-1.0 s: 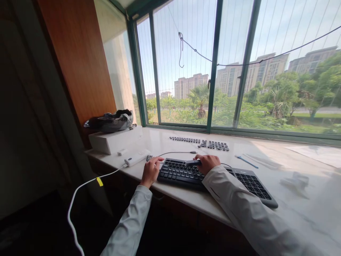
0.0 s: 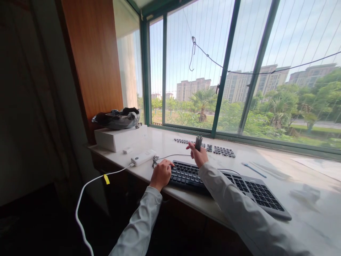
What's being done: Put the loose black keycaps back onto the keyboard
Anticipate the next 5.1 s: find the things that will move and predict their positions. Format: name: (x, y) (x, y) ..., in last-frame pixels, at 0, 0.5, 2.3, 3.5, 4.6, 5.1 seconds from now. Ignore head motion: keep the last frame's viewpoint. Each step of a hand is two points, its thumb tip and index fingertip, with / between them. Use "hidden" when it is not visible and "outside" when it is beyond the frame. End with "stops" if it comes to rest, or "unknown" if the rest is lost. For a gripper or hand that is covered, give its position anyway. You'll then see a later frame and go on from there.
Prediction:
dark grey keycap puller tool: (196, 158) (188, 152) hidden (176, 152) (177, 153) (175, 155)

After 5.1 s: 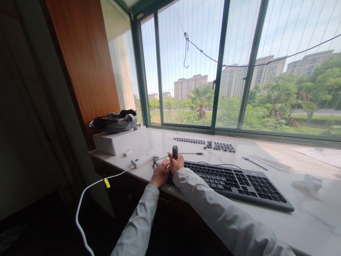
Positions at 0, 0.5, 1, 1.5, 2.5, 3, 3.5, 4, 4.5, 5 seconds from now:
dark grey keycap puller tool: (175, 154) (176, 153) (210, 170) (205, 173) (206, 175) (207, 169) (201, 173) (200, 175) (199, 175) (203, 171)
black keycap: hidden hidden (172, 163) (172, 161) (202, 166) (194, 148) (175, 140) stops
right hand: (169, 152)/(172, 161) (170, 150)/(175, 161) (203, 163)/(207, 168) (203, 167)/(206, 171) (204, 166)/(201, 163) (204, 162)/(204, 161) (202, 166)/(206, 169) (202, 166)/(205, 170) (202, 166)/(205, 171) (206, 162)/(208, 167)

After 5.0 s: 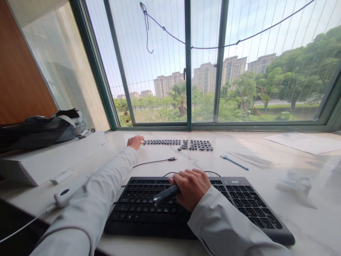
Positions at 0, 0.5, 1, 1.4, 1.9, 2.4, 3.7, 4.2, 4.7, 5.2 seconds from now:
dark grey keycap puller tool: (167, 195) (195, 157) (228, 162) (217, 171) (216, 172) (212, 175) hidden (203, 175) (204, 180) (239, 168)
black keycap: hidden hidden hidden hidden hidden hidden hidden (190, 205) (188, 207) (184, 197)
left hand: (143, 142)/(143, 141) (159, 151)/(160, 151) (187, 206)/(191, 194) (189, 208)/(196, 200) (189, 208)/(196, 197) (188, 208)/(196, 198) (200, 210)/(194, 200) (201, 210)/(195, 202) (201, 209)/(194, 198) (191, 199)/(189, 191)
right hand: (173, 179)/(177, 185) (192, 155)/(194, 160) (212, 151)/(213, 167) (200, 163)/(208, 177) (200, 165)/(207, 179) (196, 168)/(205, 181) unknown

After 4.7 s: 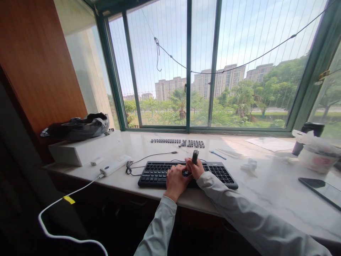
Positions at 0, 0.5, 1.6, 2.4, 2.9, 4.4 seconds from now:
dark grey keycap puller tool: (194, 158) (212, 150) (192, 157) (191, 160) (195, 160) (188, 166)
black keycap: (185, 173) (183, 167) (181, 163) (181, 163) (171, 140) (179, 141)
left hand: (192, 174)/(189, 170) (187, 167)/(186, 165) (185, 165)/(182, 161) (183, 164)/(180, 162) (174, 141)/(172, 139) (179, 144)/(179, 142)
right hand: (185, 158)/(190, 167) (199, 147)/(204, 157) (183, 160)/(183, 165) (187, 159)/(188, 160) (194, 156)/(195, 156) (191, 161)/(193, 162)

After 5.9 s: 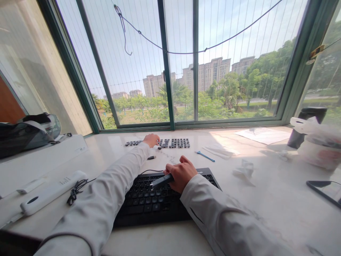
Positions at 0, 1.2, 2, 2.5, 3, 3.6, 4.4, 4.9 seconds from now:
dark grey keycap puller tool: (162, 181) (169, 166) (162, 168) (163, 166) (164, 168) (166, 171) (155, 173) (155, 175)
black keycap: hidden hidden hidden hidden hidden (150, 195) (142, 186) (141, 184)
left hand: (158, 145)/(160, 143) (150, 202)/(158, 190) (150, 201)/(158, 190) (151, 196)/(157, 192) (154, 195)/(156, 191) (153, 194)/(154, 192) (139, 187)/(143, 185) (142, 190)/(142, 183)
right hand: (166, 173)/(170, 174) (158, 161)/(159, 173) (149, 164)/(156, 175) (149, 164)/(159, 178) (149, 171)/(160, 183) (149, 174)/(158, 189) (145, 186)/(153, 187) (144, 186)/(153, 190)

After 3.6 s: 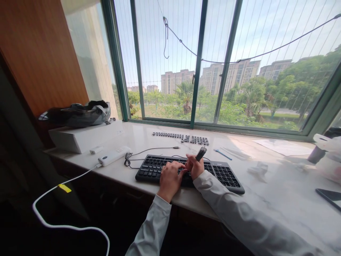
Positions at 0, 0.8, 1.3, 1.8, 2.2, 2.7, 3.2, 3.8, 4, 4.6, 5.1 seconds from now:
dark grey keycap puller tool: (200, 155) (188, 156) (188, 157) (189, 156) (192, 153) (186, 162) (180, 169) stops
black keycap: (185, 169) (179, 162) (179, 161) (179, 162) (181, 161) (175, 130) (177, 136) (180, 137) stops
left hand: (186, 170)/(185, 169) (178, 163)/(180, 162) (180, 164)/(180, 160) (181, 165)/(181, 162) (182, 165)/(183, 160) (175, 133)/(174, 131) (177, 138)/(177, 136) (179, 139)/(180, 138) stops
right hand: (187, 154)/(192, 165) (181, 163)/(185, 165) (180, 163)/(185, 167) (181, 161)/(184, 164) (184, 157)/(185, 160) (192, 164)/(189, 160) (186, 166)/(187, 164) stops

